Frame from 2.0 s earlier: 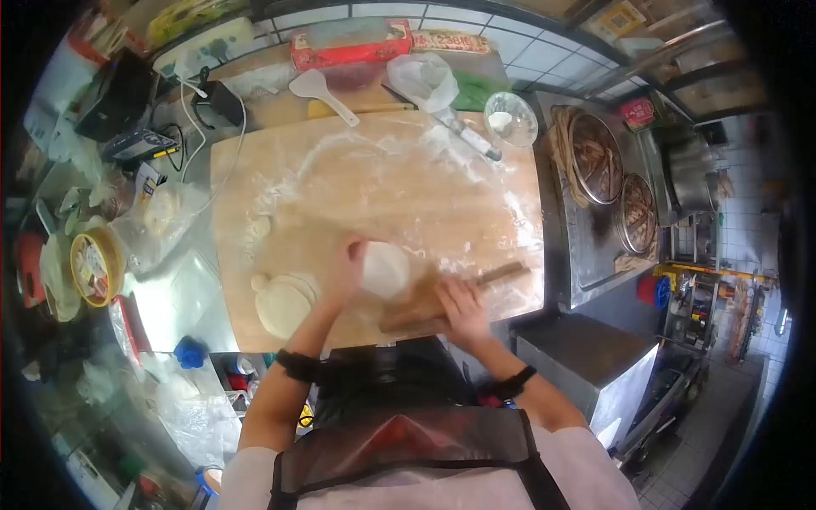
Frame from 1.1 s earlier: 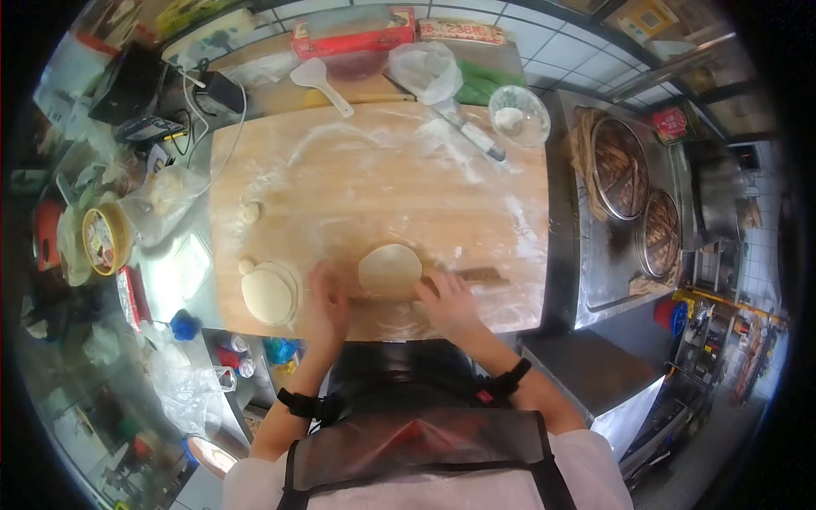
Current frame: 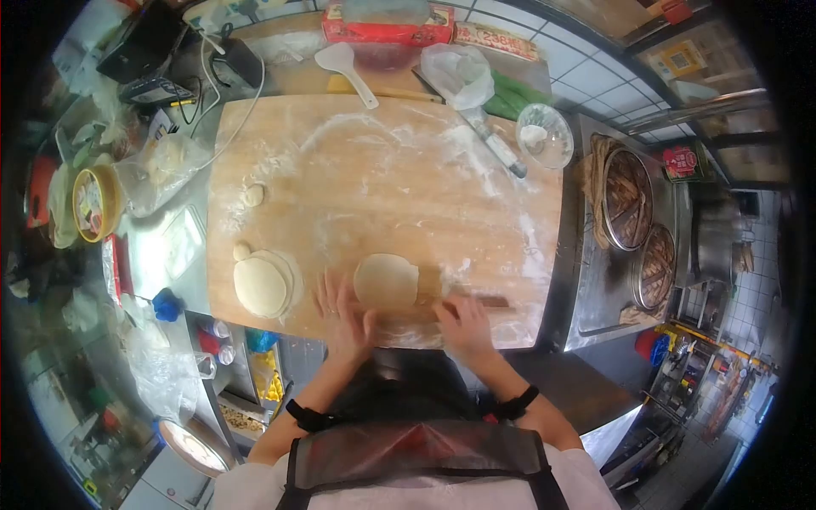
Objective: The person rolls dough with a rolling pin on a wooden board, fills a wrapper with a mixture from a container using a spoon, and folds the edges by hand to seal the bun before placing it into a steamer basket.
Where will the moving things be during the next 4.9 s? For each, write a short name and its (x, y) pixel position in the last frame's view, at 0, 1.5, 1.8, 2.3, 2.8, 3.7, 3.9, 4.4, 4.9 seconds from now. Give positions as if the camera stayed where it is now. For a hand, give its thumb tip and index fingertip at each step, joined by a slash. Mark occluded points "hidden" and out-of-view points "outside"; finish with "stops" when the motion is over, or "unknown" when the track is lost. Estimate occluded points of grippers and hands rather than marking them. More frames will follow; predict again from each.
wooden rolling pin: (414, 310) (503, 211) (434, 284) (467, 284) (454, 288) (454, 289) (447, 256) (440, 257) (435, 260)
round piece of dough: (242, 251) (230, 252) (262, 239) (329, 244) (370, 249) (395, 280) (390, 278) (378, 274) (366, 271)
left hand: (372, 308)/(345, 276) (239, 250)/(233, 249) (271, 232)/(271, 222) (322, 245)/(326, 233) (366, 242)/(360, 234) (387, 277)/(387, 272) (384, 268)/(384, 261) (374, 263)/(372, 260) (362, 273)/(360, 266)
right hand: (443, 324)/(438, 301) (503, 242)/(514, 218) (443, 291)/(437, 268) (463, 304)/(444, 292) (468, 299)/(468, 273) (423, 304)/(431, 265) (404, 227)/(411, 187) (400, 226)/(408, 185) (391, 243)/(405, 204)

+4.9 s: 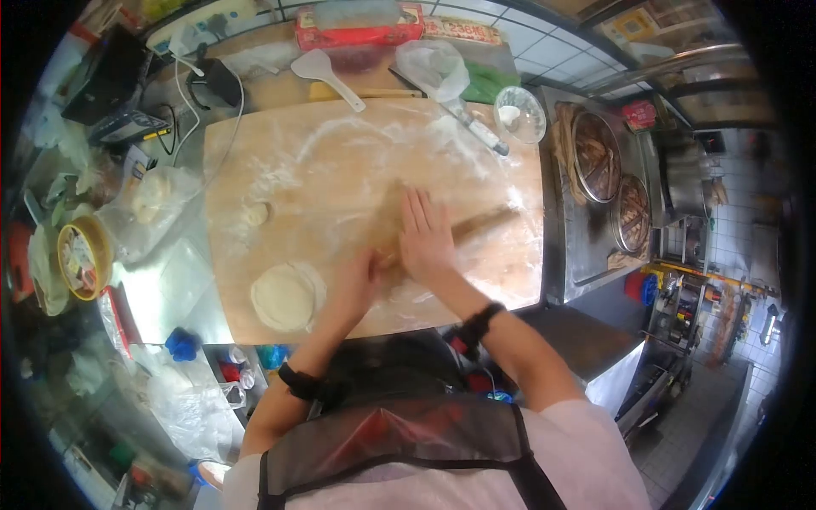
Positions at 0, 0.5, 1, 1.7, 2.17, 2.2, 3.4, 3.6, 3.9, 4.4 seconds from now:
wooden rolling pin: (444, 242) (441, 253) (442, 269) (426, 237) (456, 282) (467, 276) (435, 215) (441, 200) (435, 285) (439, 234)
round piece of dough: (386, 264) (382, 266) (372, 268) (338, 243) (313, 225) (315, 224) (418, 246) (421, 251) (444, 260) (444, 260)
left hand: (379, 267)/(375, 261) (368, 273)/(366, 266) (358, 274)/(357, 265) (357, 258)/(354, 251) (336, 237)/(329, 238) (339, 235)/(332, 235) (435, 202)/(435, 150) (425, 281)/(454, 242) (419, 297)/(390, 267) (426, 175)/(406, 127)
right hand: (400, 234)/(408, 196) (399, 258)/(405, 221) (399, 286)/(402, 249) (362, 230)/(369, 189) (469, 291)/(465, 274) (481, 290)/(477, 274) (463, 204)/(470, 169) (467, 223)/(466, 198) (469, 278)/(466, 265) (469, 222)/(481, 187)

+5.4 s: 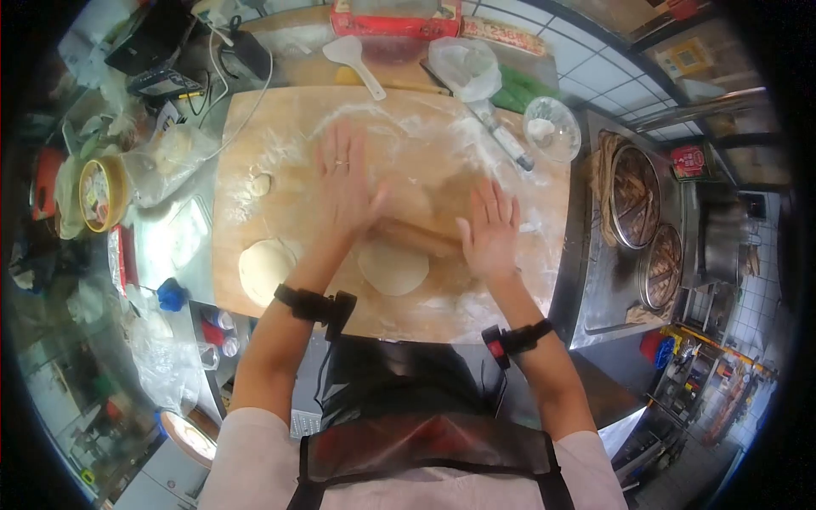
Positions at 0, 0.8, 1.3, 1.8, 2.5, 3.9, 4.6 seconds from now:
wooden rolling pin: (421, 237) (422, 265) (448, 229) (427, 243) (440, 192) (485, 292) (477, 249)
round piece of dough: (394, 264) (394, 264) (384, 274) (391, 275) (328, 279) (272, 271) (272, 271)
round piece of dough: (259, 185) (259, 185) (259, 185) (259, 185) (259, 185) (423, 266) hidden
left hand: (387, 178)/(359, 128) (370, 237)/(343, 193) (428, 288)/(413, 242) (382, 194)/(363, 150) (308, 277)/(306, 275) (423, 265)/(419, 261) (423, 269)/(422, 262)
right hand: (459, 227)/(476, 191) (442, 270)/(443, 238) (463, 259)/(462, 233) (462, 234)/(476, 203) (495, 295)/(516, 260) (483, 309)/(482, 279) (439, 223)/(455, 183)

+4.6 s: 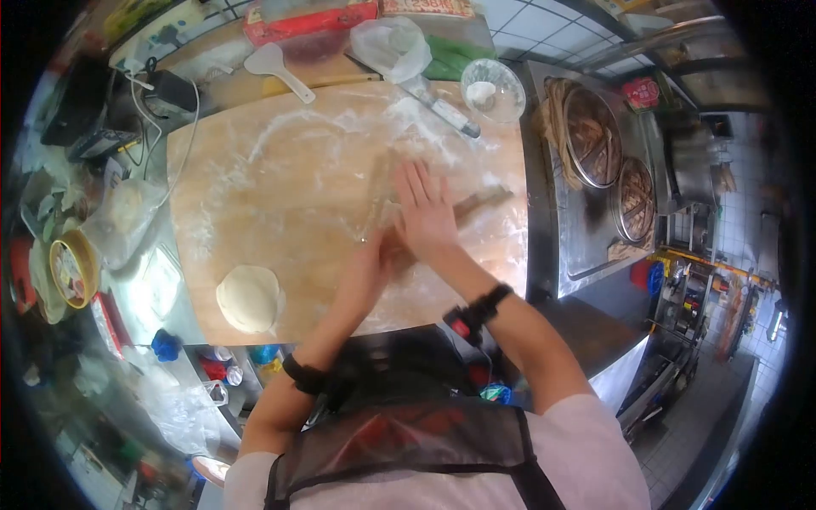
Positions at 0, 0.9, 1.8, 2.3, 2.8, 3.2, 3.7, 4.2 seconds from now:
wooden rolling pin: (440, 227) (438, 258) (418, 250) (419, 259) (428, 269) (428, 276) (455, 283) (471, 277)
round piece of dough: hidden (375, 267) (350, 266) (353, 275) (361, 273) (321, 240) (376, 264) (362, 258)
left hand: (390, 260)/(388, 254) (362, 269)/(361, 264) (350, 249)/(349, 244) (356, 269)/(351, 263) (356, 265)/(353, 260) (341, 245)/(334, 238) (357, 258)/(358, 248) (384, 256)/(389, 225)
right hand: (396, 211)/(402, 168) (409, 268)/(412, 232) (382, 258)/(384, 221) (381, 268)/(382, 232) (397, 285)/(395, 257) (402, 310)/(403, 282) (451, 301)/(446, 286) (464, 292)/(464, 273)

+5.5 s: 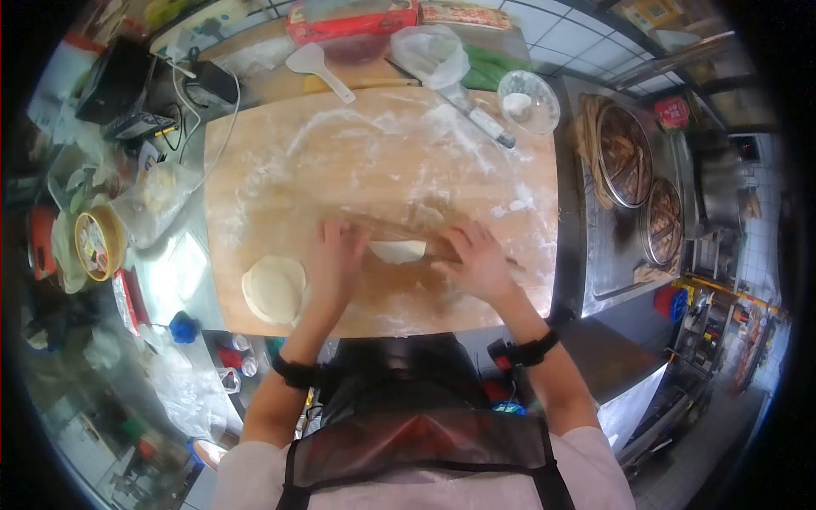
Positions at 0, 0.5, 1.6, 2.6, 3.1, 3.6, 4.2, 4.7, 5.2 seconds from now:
wooden rolling pin: (421, 240) (445, 208) (483, 241) (472, 240) (470, 262) (467, 287) (476, 286) (413, 242) (443, 228)
round piece of dough: (398, 246) (398, 246) hidden (417, 256) (405, 271) (395, 265) (377, 271) (374, 267) (377, 262)
left hand: (367, 240)/(348, 225) (374, 262)/(355, 231) (438, 245)/(439, 222) (404, 249)/(404, 241) (384, 263)/(385, 254) (383, 249)/(383, 245) (351, 270)/(349, 251) (371, 203)/(357, 159) (422, 304)/(427, 258)
right hand: (446, 257)/(451, 229) (472, 246)/(479, 222) (449, 221)/(452, 177) (429, 215)/(438, 177) (433, 258)/(444, 221) (436, 310)/(447, 270) (480, 303)/(479, 278) (424, 253)/(435, 214) (463, 256)/(466, 232)

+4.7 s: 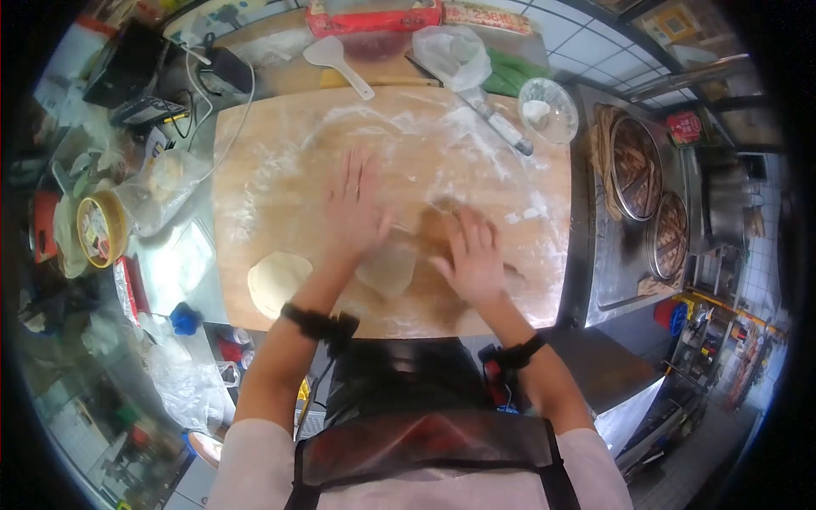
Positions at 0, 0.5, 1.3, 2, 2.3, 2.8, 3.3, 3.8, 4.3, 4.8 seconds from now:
wooden rolling pin: (427, 245) (457, 232) (441, 243) (468, 286) (469, 262) (445, 252) (440, 248) (367, 192) (370, 193) (357, 172)
round piece of dough: (386, 268) (389, 263) (404, 273) (426, 276) (418, 266) (390, 266) (261, 290) hidden hidden hidden
stack of dough wrappers: (282, 284) (282, 284) (282, 284) (282, 284) (282, 284) (282, 284) (282, 284) (286, 284) (296, 282) (290, 316)
left hand: (386, 203)/(375, 157) (432, 307)/(439, 261) (387, 221)/(376, 191) (402, 256)/(402, 241) (412, 250)/(409, 228) (385, 260)/(375, 241) (255, 287)/(242, 276) (261, 284)/(249, 285) (284, 281)/(271, 274) (261, 359)/(234, 334)
right hand: (437, 257)/(450, 218) (475, 261)/(480, 237) (471, 256)/(480, 221) (456, 285)/(450, 245) (430, 242)/(423, 207) (404, 228)/(408, 190) (449, 268)/(445, 247) (416, 231)/(414, 200) (412, 229)/(414, 195) (297, 276)/(292, 261)

